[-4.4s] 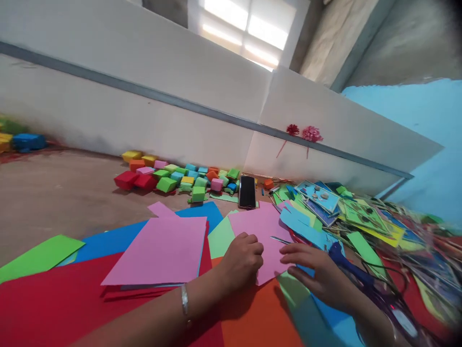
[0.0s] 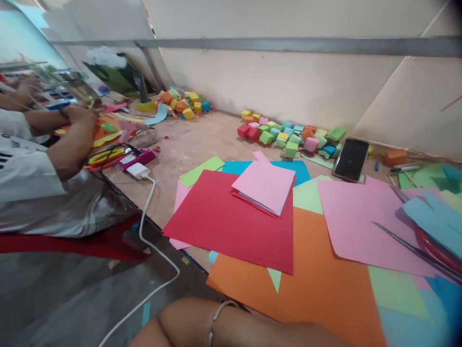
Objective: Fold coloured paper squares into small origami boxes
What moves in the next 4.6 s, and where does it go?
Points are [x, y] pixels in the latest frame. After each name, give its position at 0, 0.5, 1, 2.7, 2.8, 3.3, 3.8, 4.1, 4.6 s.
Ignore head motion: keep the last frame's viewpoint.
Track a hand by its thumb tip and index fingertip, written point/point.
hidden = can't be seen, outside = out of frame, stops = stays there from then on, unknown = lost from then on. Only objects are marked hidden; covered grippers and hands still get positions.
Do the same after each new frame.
pink paper square: [265, 184] [265, 184] [265, 184] [356, 171] [333, 170] [325, 172] [348, 180] [346, 183] [341, 189]

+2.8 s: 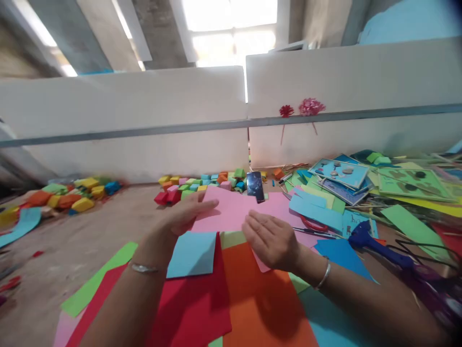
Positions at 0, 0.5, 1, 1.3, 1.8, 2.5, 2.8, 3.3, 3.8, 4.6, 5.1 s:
pink paper square: [227, 209] [229, 210] [237, 211] [237, 214] [240, 218] [256, 238] [259, 237] [256, 245] [256, 248] stops
left hand: [223, 197]/[225, 199] [224, 197]/[223, 190] [238, 218]/[237, 213] [238, 201]/[238, 209] [240, 207]/[240, 208] [257, 222]/[259, 230] [256, 230]/[250, 237] [243, 249]/[245, 241] [238, 256]/[239, 250] [235, 260]/[250, 248] [236, 259]/[250, 248]
right hand: [249, 235]/[240, 230] [282, 187]/[267, 185] [262, 204]/[267, 211] [259, 207]/[268, 215] [257, 210]/[268, 217] [257, 213]/[257, 219] [263, 210]/[262, 215] [260, 225]/[262, 228] stops

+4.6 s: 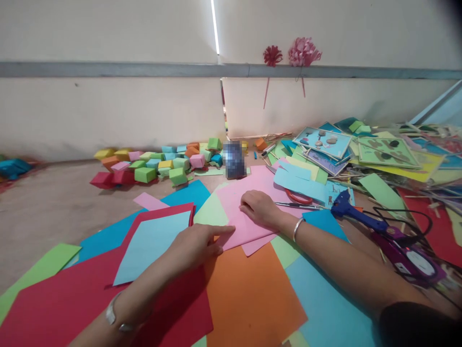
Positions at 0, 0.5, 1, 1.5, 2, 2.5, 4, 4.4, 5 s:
pink paper square: [241, 228] [242, 228] [243, 228] [245, 226] [242, 227] [240, 229] [252, 221] [257, 218] [252, 213]
left hand: [215, 245]/[231, 229] [216, 244]/[231, 229] [216, 245]/[230, 229] [232, 240]/[242, 238] [238, 261]/[246, 238] [230, 283]/[223, 273] unknown

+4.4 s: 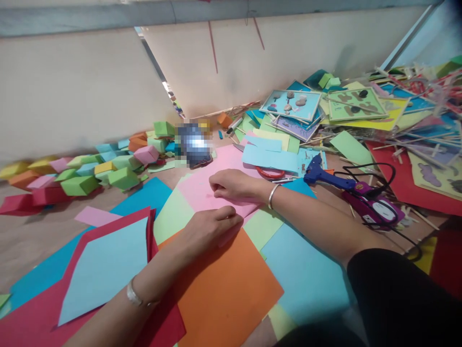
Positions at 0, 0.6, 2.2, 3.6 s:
pink paper square: [227, 204] [222, 201] [166, 189] outside
left hand: [233, 223]/[239, 226] [230, 220]/[256, 208] [121, 174]/[121, 179] [393, 219]/[394, 221]
right hand: [217, 193]/[219, 194] [217, 192]/[217, 193] [195, 178]/[204, 171] unknown

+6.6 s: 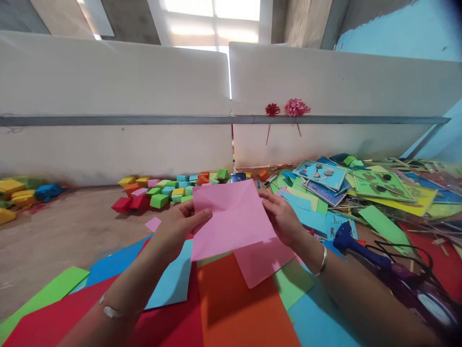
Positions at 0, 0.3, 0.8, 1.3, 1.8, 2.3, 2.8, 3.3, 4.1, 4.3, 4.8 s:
pink paper square: [230, 218] [228, 207] [231, 213] [234, 217] [236, 222] [237, 236] [244, 261] [242, 259] [244, 257] [246, 255] [249, 253]
left hand: [217, 211]/[214, 205] [217, 212]/[214, 207] [208, 203]/[210, 190] [213, 211]/[213, 208] [217, 215]/[217, 218] [217, 234]/[219, 233] [227, 252]/[226, 258] [226, 252]/[222, 252] [224, 251]/[230, 257] [228, 253]/[234, 259] [244, 249]/[234, 257]

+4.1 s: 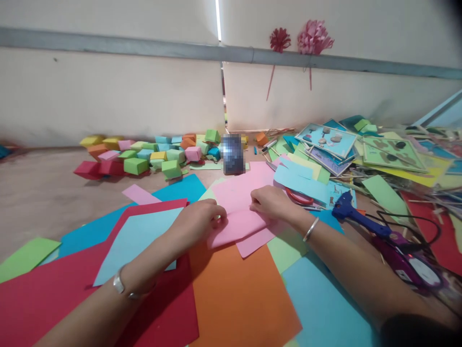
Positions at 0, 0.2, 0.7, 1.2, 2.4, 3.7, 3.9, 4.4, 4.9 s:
left hand: [216, 221]/[223, 226] [220, 222]/[227, 227] [238, 217]/[227, 226] [237, 234]/[226, 229] [229, 241]/[241, 224] [224, 242]/[242, 220] [225, 241]/[243, 210] [228, 224]/[230, 205] [233, 220]/[229, 182]
right hand: [253, 206]/[256, 208] [253, 206]/[255, 208] [251, 206]/[256, 207] [252, 206]/[255, 206] [252, 207]/[259, 203] [297, 234]/[279, 219] [283, 216]/[274, 207] [264, 210]/[256, 195] [278, 209]/[269, 207]

